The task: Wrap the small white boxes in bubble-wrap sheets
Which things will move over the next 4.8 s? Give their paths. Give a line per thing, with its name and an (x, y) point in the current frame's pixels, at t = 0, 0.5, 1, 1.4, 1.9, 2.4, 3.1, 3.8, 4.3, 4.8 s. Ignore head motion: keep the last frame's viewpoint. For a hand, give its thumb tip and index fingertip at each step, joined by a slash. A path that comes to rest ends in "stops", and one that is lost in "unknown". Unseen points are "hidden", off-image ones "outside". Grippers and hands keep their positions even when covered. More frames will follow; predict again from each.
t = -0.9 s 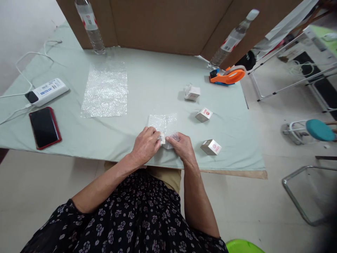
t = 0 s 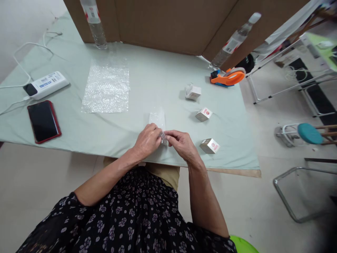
bubble-wrap sheet: (158, 124) (158, 123) (158, 123) (159, 122) (160, 126) (160, 125) (160, 128) (156, 132) (155, 138) (159, 132)
small white box: hidden hidden hidden hidden (160, 129) (161, 129) (161, 132) (156, 133) (155, 138) (159, 134)
left hand: (158, 135)/(160, 137) (158, 137)/(162, 127) (161, 135)/(158, 132) (159, 136)/(162, 131) (160, 136)/(164, 132) (160, 135)/(165, 132) (159, 135)/(164, 133) (157, 135)/(156, 125) (157, 143)/(160, 126) (159, 133)/(158, 125)
right hand: (166, 136)/(160, 135) (163, 137)/(159, 137) (166, 138)/(158, 136) (167, 135)/(162, 133) (158, 119)/(164, 118) (158, 117)/(160, 119) (158, 115)/(158, 117) (159, 133)/(154, 130) (159, 138)/(153, 132) (164, 135)/(157, 124)

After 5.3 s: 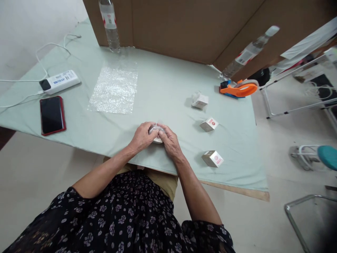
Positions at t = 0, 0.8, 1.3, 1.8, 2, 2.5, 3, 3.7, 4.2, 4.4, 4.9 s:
left hand: (157, 130)/(156, 128) (156, 129)/(156, 130) (156, 129)/(156, 125) (155, 130)/(156, 129) (156, 130)/(156, 129) (156, 127)/(154, 124) (154, 139)/(154, 122) (155, 133)/(158, 126) (156, 132)/(158, 127) stops
right hand: (159, 130)/(155, 124) (161, 126)/(162, 125) (161, 125)/(156, 128) (162, 119)/(161, 119) (156, 119)/(156, 123) (158, 122)/(156, 124) (158, 124)/(156, 126) (159, 124)/(156, 125) (158, 125)/(155, 127) stops

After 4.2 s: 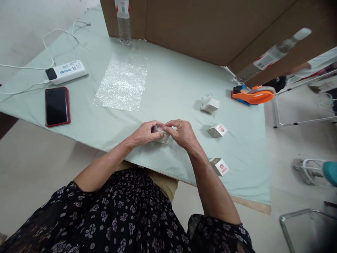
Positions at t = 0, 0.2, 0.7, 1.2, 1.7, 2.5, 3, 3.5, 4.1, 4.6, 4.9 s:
bubble-wrap sheet: (162, 135) (163, 135) (162, 134) (164, 135) (170, 131) (198, 102) (197, 100) (199, 98) stops
small white box: (162, 135) (163, 135) (162, 135) (164, 136) (170, 132) (199, 102) (198, 100) stops
bubble-wrap sheet: (122, 84) (122, 84) (122, 84) (122, 84) (122, 84) (122, 84) (122, 84) (122, 84) (122, 84) (127, 84) (147, 112)
left hand: (163, 134)/(165, 128) (163, 134)/(165, 129) (163, 132)/(165, 127) (163, 134)/(164, 126) (170, 130)/(170, 122) (200, 98)/(198, 98) (203, 96)/(199, 88) (192, 100)/(189, 94) (111, 110)/(113, 105) (114, 112)/(114, 102) (125, 129)/(129, 118)
right hand: (165, 127)/(162, 128) (165, 128)/(161, 129) (167, 128)/(161, 129) (182, 129)/(177, 128) (190, 140)/(186, 137) (191, 150)/(186, 147) (190, 150)/(185, 147) (190, 149)/(186, 146) (144, 119)/(141, 116) (148, 103)/(145, 107) (165, 137)/(161, 138)

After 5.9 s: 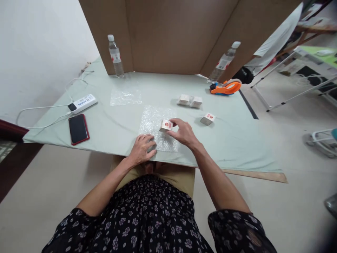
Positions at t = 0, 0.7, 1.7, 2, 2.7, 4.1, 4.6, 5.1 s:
small white box: (166, 126) (161, 128) (161, 127) (161, 128) (160, 131) stops
bubble-wrap sheet: (159, 128) (158, 127) (159, 118) (160, 118) (159, 121) stops
left hand: (154, 150)/(155, 145) (151, 145)/(154, 147) (160, 125)/(157, 127) (160, 126)/(158, 128) (158, 127)/(156, 129) (149, 131)/(144, 132) stops
right hand: (169, 131)/(170, 122) (161, 131)/(161, 122) (164, 125)/(165, 128) (164, 126)/(165, 128) (169, 124)/(169, 124) (156, 136)/(155, 129) (167, 130)/(166, 123) (170, 127)/(165, 125)

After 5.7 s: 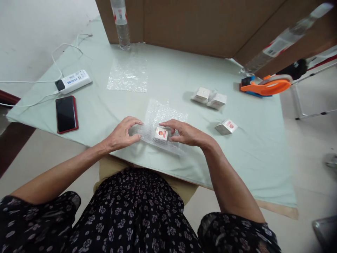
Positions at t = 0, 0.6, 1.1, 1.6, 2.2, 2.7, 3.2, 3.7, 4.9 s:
small white box: (161, 134) (160, 139) (157, 143) (156, 140) (157, 139) (159, 137) (159, 138) (155, 137) (154, 137)
bubble-wrap sheet: (165, 126) (160, 136) (159, 136) (160, 134) (161, 125) stops
left hand: (140, 136)/(143, 125) (140, 148)/(142, 149) (140, 151)/(142, 152) (144, 148)/(141, 150) (150, 139)/(147, 140) (154, 135)/(151, 137) (155, 135)/(150, 139) (148, 133)/(143, 136) (146, 135)/(144, 135)
right hand: (171, 138)/(158, 126) (165, 137)/(157, 132) (162, 140)/(152, 135) (167, 138)/(152, 127) (163, 141)/(164, 143) (166, 137)/(166, 140) (178, 140)/(174, 137) (159, 143)/(153, 136) (156, 140)/(155, 136)

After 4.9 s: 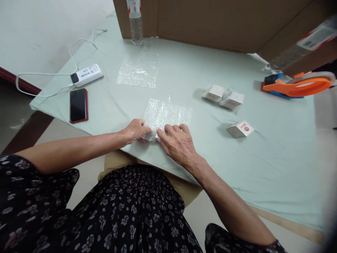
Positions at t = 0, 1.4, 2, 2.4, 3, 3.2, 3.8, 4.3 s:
small white box: (158, 134) hidden (173, 136) (173, 137) (171, 137) (170, 136) hidden hidden
bubble-wrap sheet: (167, 119) (174, 120) (176, 124) (176, 123) (176, 123) (172, 121) (170, 118) (166, 118)
left hand: (151, 131)/(149, 130) (160, 133)/(164, 134) (166, 134)/(167, 130) (164, 134)/(168, 131) (165, 134)/(168, 131) (166, 133)/(168, 130) (167, 132)/(167, 132) (163, 134)/(168, 122)
right hand: (161, 136)/(160, 133) (167, 139)/(163, 135) (184, 141)/(195, 137) (181, 135)/(184, 139) (177, 136)/(183, 139) (176, 133)/(180, 137) (169, 129)/(170, 133) (165, 137)/(165, 131)

